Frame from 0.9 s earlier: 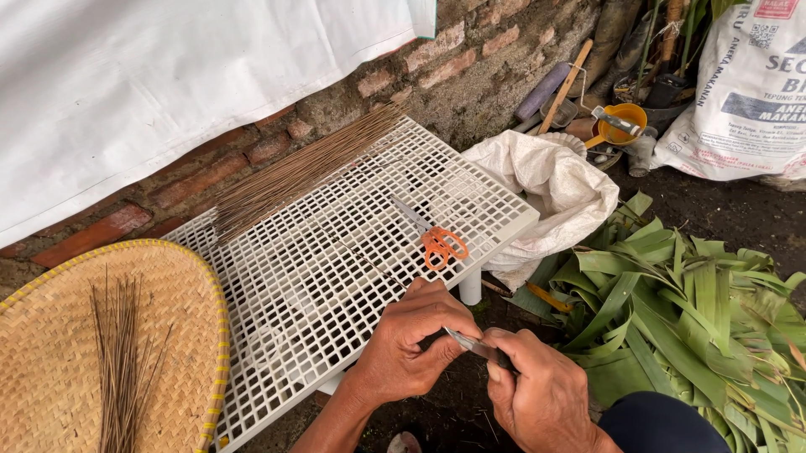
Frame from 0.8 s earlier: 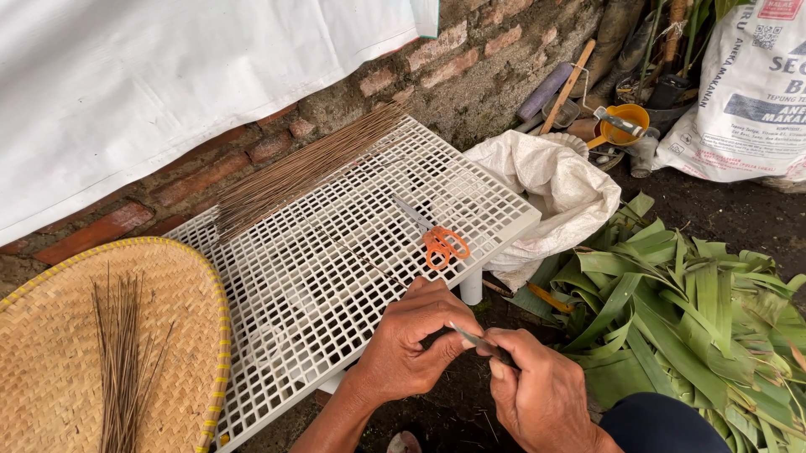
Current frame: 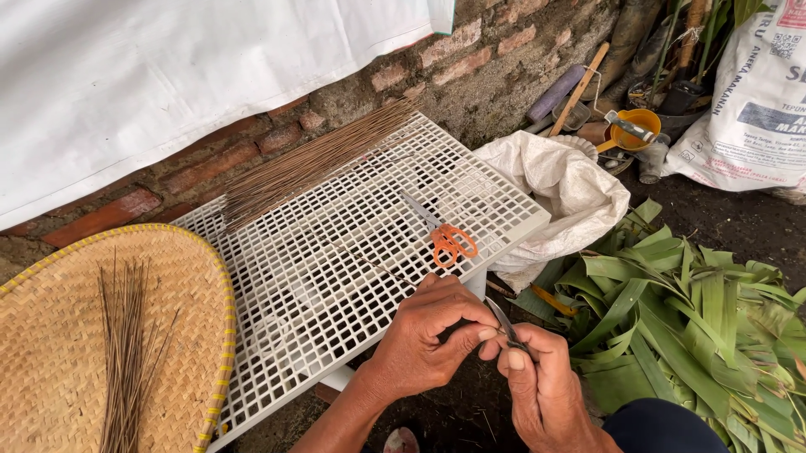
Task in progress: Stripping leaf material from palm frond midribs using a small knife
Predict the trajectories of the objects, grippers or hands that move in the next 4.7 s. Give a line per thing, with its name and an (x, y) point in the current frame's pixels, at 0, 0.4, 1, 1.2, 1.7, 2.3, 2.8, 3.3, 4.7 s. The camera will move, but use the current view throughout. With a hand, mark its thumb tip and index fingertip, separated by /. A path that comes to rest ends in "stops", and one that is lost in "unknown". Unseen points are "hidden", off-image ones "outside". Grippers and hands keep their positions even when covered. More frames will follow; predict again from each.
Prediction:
small knife: (506, 327) (506, 324) (493, 345) (492, 346) (501, 341) (506, 339) (499, 343) (508, 337) (507, 343)
left hand: (491, 322)/(494, 332) (490, 319)/(494, 331) (490, 330)/(496, 337) (489, 329)/(497, 337) (499, 326)/(500, 341) (495, 326)/(493, 338) (498, 329)/(497, 339) (492, 323)/(496, 337) (499, 332)/(497, 348)
right hand: (517, 363)/(513, 333) (516, 361)/(512, 330) (509, 357)/(504, 333) (508, 358)/(505, 333) (508, 354)/(497, 336) (510, 356)/(499, 339) (511, 357)/(502, 332) (515, 363)/(512, 333) (512, 362)/(488, 352)

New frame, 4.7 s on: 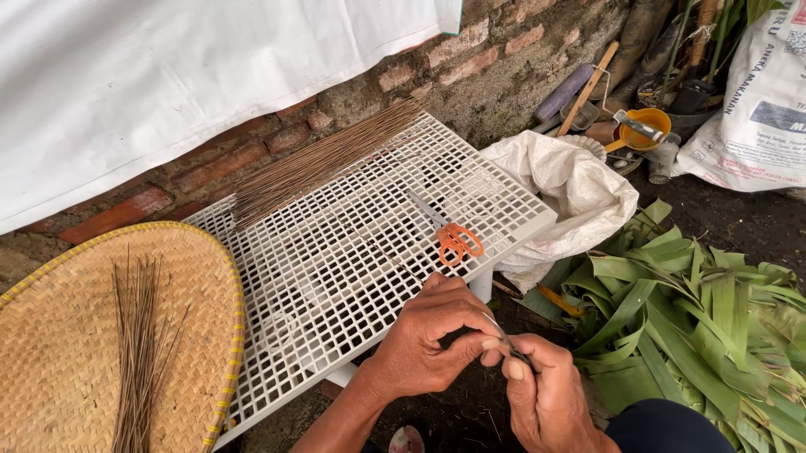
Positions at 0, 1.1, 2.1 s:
small knife: (509, 344) (494, 357) (513, 348)
right hand: (513, 362)/(490, 352) (510, 368)/(499, 344) (517, 374)/(520, 350)

